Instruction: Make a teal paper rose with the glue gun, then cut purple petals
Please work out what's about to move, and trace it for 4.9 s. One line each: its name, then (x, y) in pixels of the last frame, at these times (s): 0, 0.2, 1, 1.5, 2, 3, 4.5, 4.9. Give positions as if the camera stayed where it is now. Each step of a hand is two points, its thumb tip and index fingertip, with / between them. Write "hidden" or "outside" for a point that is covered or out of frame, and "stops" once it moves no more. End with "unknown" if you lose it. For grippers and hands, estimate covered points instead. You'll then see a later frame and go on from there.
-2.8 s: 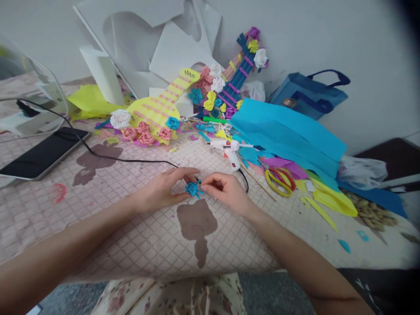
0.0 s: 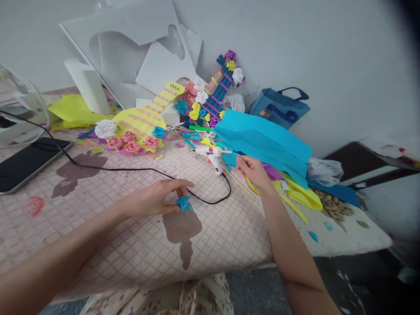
wooden skewer: (243, 186) (243, 186) (243, 186) (243, 186) (243, 186) (243, 186) (235, 174) (231, 183)
left hand: (178, 206)/(194, 187) (176, 211)/(193, 194) (176, 213)/(192, 199) (174, 212)/(191, 198) (175, 212)/(191, 199) (177, 212)/(191, 199) (173, 211)/(189, 197) (173, 214)/(187, 195)
right hand: (235, 161)/(239, 170) (234, 163)/(236, 167) (243, 157)/(234, 170) (236, 161)/(237, 167) (232, 165)/(232, 168) (235, 168)/(234, 158) (236, 174)/(237, 176) (230, 185)/(227, 184)

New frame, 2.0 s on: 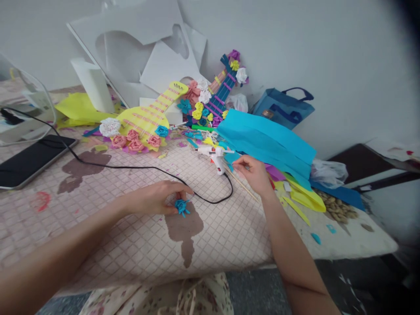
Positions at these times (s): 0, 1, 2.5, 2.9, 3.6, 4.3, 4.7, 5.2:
wooden skewer: (247, 186) (247, 186) (236, 174) (233, 183) (201, 204) (194, 207) (193, 210) (216, 186)
right hand: (234, 165)/(235, 168) (237, 168)/(236, 158) (238, 174)/(239, 176) (233, 185)/(229, 184) (205, 205)/(200, 208) (191, 207)/(187, 206) (190, 206)/(186, 208) (213, 183)/(209, 187)

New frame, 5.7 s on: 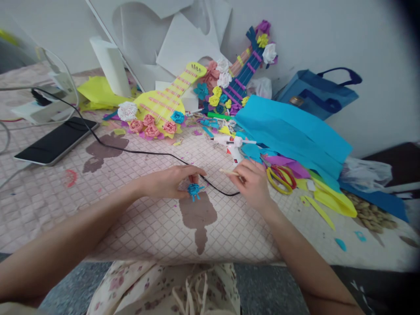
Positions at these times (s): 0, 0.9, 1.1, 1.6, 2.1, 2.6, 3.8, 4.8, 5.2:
wooden skewer: (237, 174) (220, 188) (245, 172) (211, 190) (212, 190) (212, 192) (213, 194) (217, 193) (218, 194)
left hand: (188, 194)/(206, 177) (190, 197)/(209, 179) (188, 193)/(207, 176) (190, 190)/(204, 174) (189, 190)/(202, 180) (188, 191)/(204, 180) (188, 190)/(187, 180) (191, 197)/(189, 197) (186, 195)/(188, 196)
right hand: (229, 173)/(233, 180) (217, 183)/(211, 185) (238, 168)/(235, 171) (208, 191)/(206, 192) (206, 193)/(199, 193) (204, 194)/(199, 195) (203, 196)/(198, 197) stops

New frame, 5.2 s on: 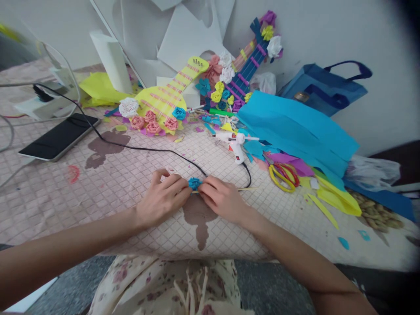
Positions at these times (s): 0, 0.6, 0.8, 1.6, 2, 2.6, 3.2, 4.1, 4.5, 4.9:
wooden skewer: (219, 191) (216, 190) (216, 191) (218, 188) (218, 188) (218, 188) (218, 190) (216, 190) (211, 191) (214, 193)
left hand: (188, 192)/(189, 193) (184, 189)/(191, 181) (182, 192)/(192, 187) (194, 190)/(197, 180) (193, 187)/(199, 184) (192, 186)/(198, 184) (191, 184)/(194, 187) (189, 188)/(192, 191) (190, 185)/(192, 187) (190, 188)/(191, 187)
right hand: (201, 193)/(200, 193) (201, 194)/(203, 191) (200, 193)/(201, 193) (207, 188)/(205, 191) (208, 188)/(206, 191) (207, 188)/(206, 192) (209, 189)/(206, 192) (205, 191)/(205, 191) (207, 193)/(201, 192) (209, 193)/(204, 195)

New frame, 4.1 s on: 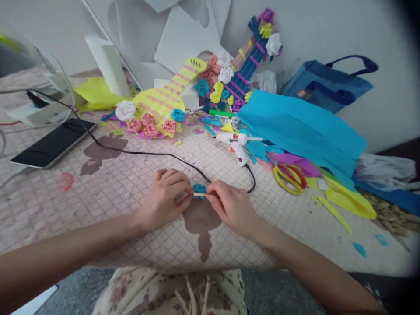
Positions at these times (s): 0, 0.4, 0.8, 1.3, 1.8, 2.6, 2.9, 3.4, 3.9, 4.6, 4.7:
wooden skewer: (219, 195) (212, 197) (216, 199) (226, 205) (230, 202) (232, 202) (233, 202) (232, 203) stops
left hand: (189, 193)/(192, 197) (190, 190)/(192, 192) (190, 193)/(192, 193) (193, 197)/(196, 200) (193, 199)/(192, 202) (193, 200)/(192, 205) (194, 201)/(191, 205) (196, 202)/(193, 206) (197, 205)/(193, 206) (194, 206)/(191, 209) (195, 206)/(191, 209)
right hand: (207, 197)/(207, 196) (209, 199)/(202, 198) (211, 199)/(206, 201) (206, 204)/(205, 204) (201, 205)/(203, 205) (201, 205)/(203, 206) (203, 204)/(205, 208) (203, 205)/(205, 209) (204, 205)/(205, 209) (204, 208)/(204, 211) (203, 209)/(205, 210)

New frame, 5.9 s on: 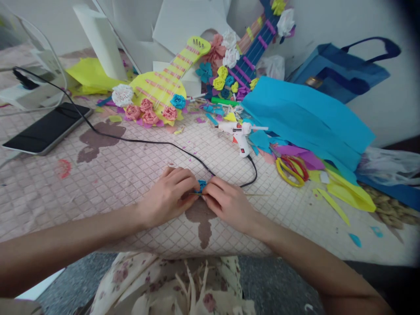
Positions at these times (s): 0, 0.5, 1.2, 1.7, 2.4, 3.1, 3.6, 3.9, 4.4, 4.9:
wooden skewer: (232, 194) (233, 195) (233, 196) (233, 196) (233, 198) (233, 198) (229, 200) (237, 198) (271, 161) (266, 166)
right hand: (204, 196)/(204, 199) (205, 195)/(204, 198) (203, 196)/(205, 200) (203, 196)/(206, 201) (203, 195)/(207, 201) (204, 195)/(206, 200) (212, 199)/(213, 201) (240, 197)/(242, 202) (272, 163)/(265, 162) (261, 151)/(257, 150)

